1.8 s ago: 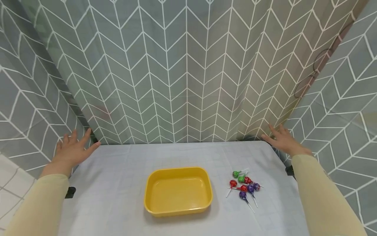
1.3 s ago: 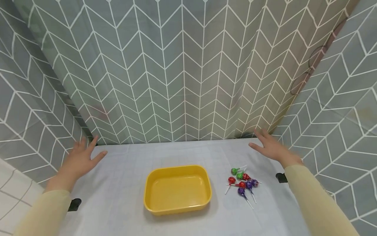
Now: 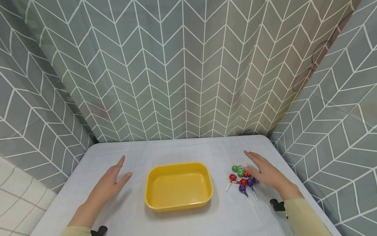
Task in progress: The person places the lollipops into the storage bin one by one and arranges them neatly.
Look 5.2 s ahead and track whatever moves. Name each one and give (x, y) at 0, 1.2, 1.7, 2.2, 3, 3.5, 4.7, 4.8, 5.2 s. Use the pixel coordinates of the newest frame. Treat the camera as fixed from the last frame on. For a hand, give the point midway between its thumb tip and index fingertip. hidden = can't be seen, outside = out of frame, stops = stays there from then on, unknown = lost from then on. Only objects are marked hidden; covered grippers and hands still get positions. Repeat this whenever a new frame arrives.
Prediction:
purple lollipop: (255, 180) (255, 180) (255, 180) (256, 180) (258, 176) (259, 167) (241, 165) (239, 163) (229, 164)
left hand: (124, 166) (145, 177) (147, 179) stops
right hand: (245, 161) (253, 179) (255, 182) (255, 184) (259, 177) (260, 167) (239, 165) (237, 164) (228, 164)

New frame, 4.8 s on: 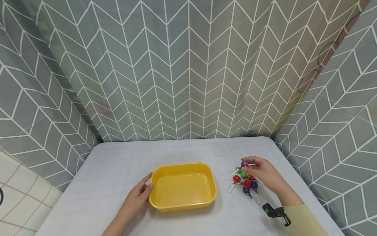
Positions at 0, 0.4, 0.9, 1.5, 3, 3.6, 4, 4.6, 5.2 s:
purple lollipop: (243, 165) (233, 165) (219, 168) (205, 167) (174, 169) (166, 174) (163, 178) (160, 182) (160, 186)
right hand: (242, 166) (232, 165) (219, 168) (203, 167) (172, 170) (164, 176) (161, 179) (158, 184) (158, 188)

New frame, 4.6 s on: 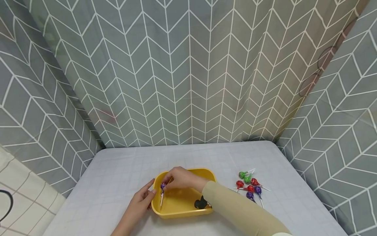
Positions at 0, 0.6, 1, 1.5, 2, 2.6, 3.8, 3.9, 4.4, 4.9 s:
right hand: (160, 190) (160, 193) (159, 195) (158, 196) (158, 195) (160, 193) (174, 173) (176, 172) (191, 168) (208, 168)

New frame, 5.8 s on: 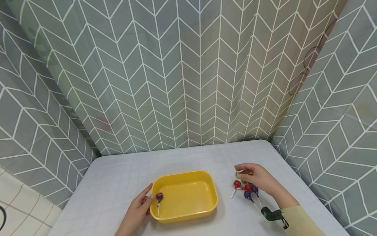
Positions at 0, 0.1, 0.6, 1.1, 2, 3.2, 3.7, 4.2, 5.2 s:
purple lollipop: (255, 190) (255, 190) (255, 190) (255, 190) (255, 189) (247, 178) (237, 175) (224, 172) (198, 172)
right hand: (236, 174) (239, 175) (251, 184) (254, 189) (253, 191) (244, 180) (235, 176) (222, 172) (196, 172)

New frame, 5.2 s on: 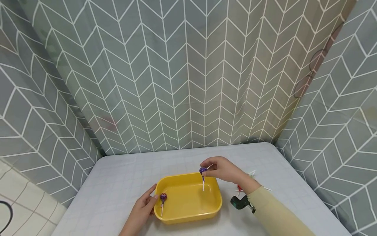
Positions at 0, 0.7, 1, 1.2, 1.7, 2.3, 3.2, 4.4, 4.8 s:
purple lollipop: (203, 172) (188, 175) (183, 177) (181, 178) (175, 185) (172, 190) (170, 193) stops
right hand: (201, 173) (184, 176) (180, 178) (178, 180) (172, 187) (170, 192) stops

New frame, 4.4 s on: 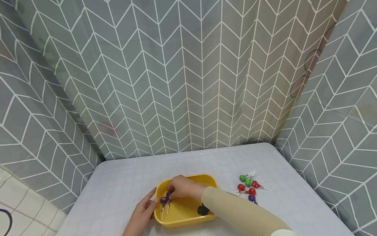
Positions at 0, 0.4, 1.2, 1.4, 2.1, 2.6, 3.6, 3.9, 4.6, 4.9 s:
right hand: (167, 198) (167, 197) (171, 189) (175, 185) (195, 177) (214, 176) (247, 191) (250, 196) (250, 202) (249, 203)

